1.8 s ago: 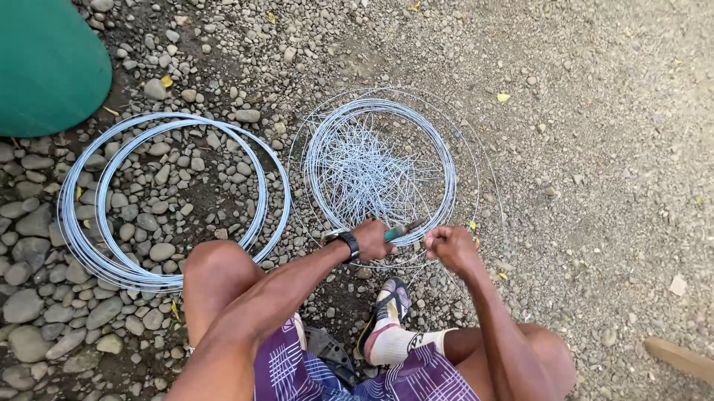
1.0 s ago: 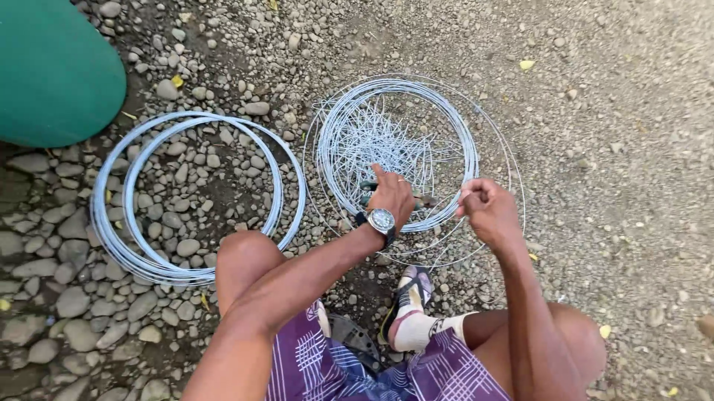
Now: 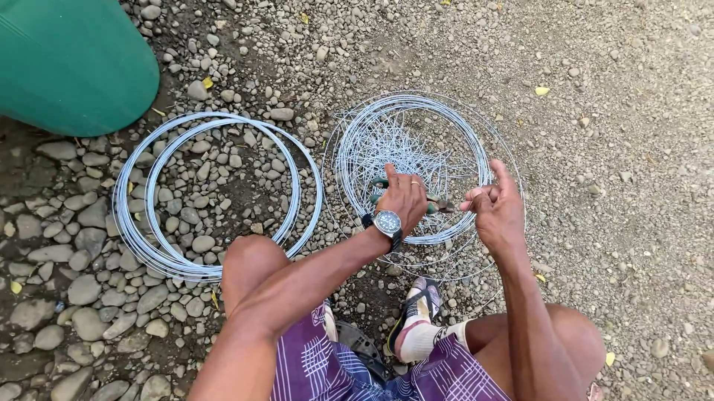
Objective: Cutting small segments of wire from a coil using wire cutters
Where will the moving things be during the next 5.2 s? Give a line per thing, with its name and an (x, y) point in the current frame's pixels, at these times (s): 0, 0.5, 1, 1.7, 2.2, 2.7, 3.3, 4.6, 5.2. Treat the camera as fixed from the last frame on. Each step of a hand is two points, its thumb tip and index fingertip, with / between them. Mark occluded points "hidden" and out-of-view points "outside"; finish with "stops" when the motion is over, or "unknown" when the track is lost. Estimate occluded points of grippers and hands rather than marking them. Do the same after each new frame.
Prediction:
green-handled wire cutters: (432, 206) (429, 203) (425, 205) (423, 200) (419, 211) (381, 178) (361, 156) (375, 173) (389, 199)
loose strand of silver wire: (463, 205) (457, 205) (457, 204) (461, 199) (450, 201) (411, 169) (371, 132) (415, 213) (463, 244)
left hand: (411, 193)/(411, 177) (409, 192)/(406, 176) (406, 195)/(400, 181) (412, 220)/(408, 217) (441, 225)/(437, 232) (405, 190)/(409, 195) (382, 156)/(389, 159) (396, 175)/(405, 186) (405, 214)/(405, 222)
right hand: (479, 188)/(490, 160) (473, 189)/(475, 165) (470, 189)/(473, 163) (472, 186)/(472, 165) (463, 177)/(473, 160) outside (409, 193)/(416, 158) (429, 237)/(416, 223) (463, 240)/(494, 218)

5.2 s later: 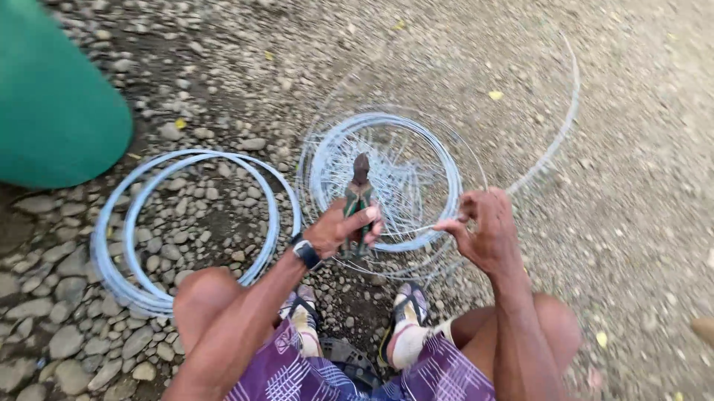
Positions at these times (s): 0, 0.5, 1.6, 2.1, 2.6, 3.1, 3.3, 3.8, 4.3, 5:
green-handled wire cutters: (359, 196) (344, 181) (402, 213) (402, 214) (389, 224) (388, 219) (394, 213) (383, 207) (323, 177) (333, 189)
loose strand of silver wire: (433, 227) (451, 210) (428, 196) (425, 195) (419, 225) (424, 220) (419, 219) (404, 207) (372, 230) (406, 223)
left hand: (376, 208)/(377, 216) (365, 190)/(365, 201) (401, 234)/(391, 236) (407, 236)/(394, 240) (391, 247)/(382, 246) (371, 236)/(370, 227) (397, 233)/(395, 237) (402, 217)/(399, 223) (341, 176)/(347, 183) (351, 202)/(353, 210)
right hand: (432, 223)/(456, 199) (446, 214)/(460, 198) (432, 198)/(429, 195) (427, 197)/(426, 197) (422, 227)/(417, 224) (431, 220)/(423, 213) (431, 205)/(422, 190) (411, 186)/(408, 175) (380, 232)/(372, 235) (407, 223)/(426, 211)

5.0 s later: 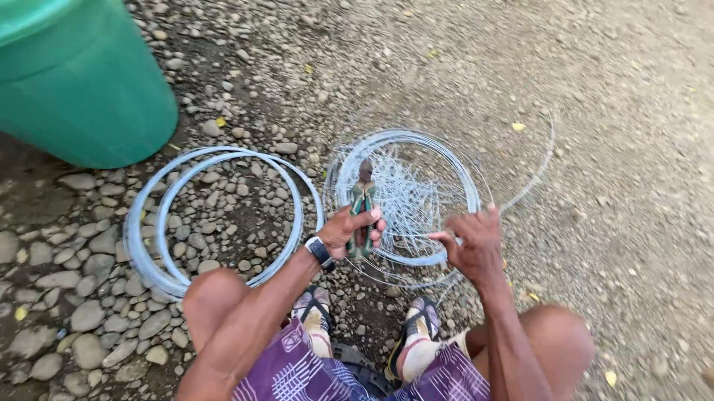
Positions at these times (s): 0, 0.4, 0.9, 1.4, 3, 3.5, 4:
green-handled wire cutters: (364, 196) (398, 224) (357, 179) (415, 216) hidden hidden (439, 222)
loose strand of silver wire: (430, 235) (436, 234) (449, 208) (444, 198) hidden hidden hidden
left hand: (379, 210)/(379, 218) (396, 247)/(393, 255) (369, 201)/(368, 203) (411, 241)/(404, 237) unknown
right hand: (430, 236)/(449, 226) (430, 233)/(465, 203) (454, 210)/(454, 211) (447, 200)/(443, 201) unknown

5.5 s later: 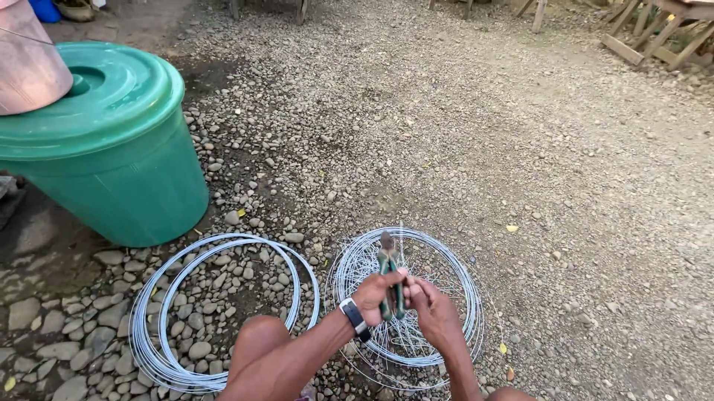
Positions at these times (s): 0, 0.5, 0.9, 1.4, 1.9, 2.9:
green-handled wire cutters: (388, 267) (354, 260) (354, 265) (358, 269) (382, 308) (408, 318)
loose strand of silver wire: (407, 282) (407, 299) (407, 309) (403, 314) (442, 328) (437, 297)
left hand: (403, 272)/(406, 278) (367, 260)/(377, 265) (368, 271)/(381, 272) (372, 274)/(383, 283) (392, 331)/(387, 341) (403, 343)/(401, 340)
right hand: (415, 288)/(409, 278) (416, 306)/(409, 301) (418, 318)/(413, 312) (413, 324)/(411, 324) (439, 328)/(461, 310) (439, 305)/(438, 299)

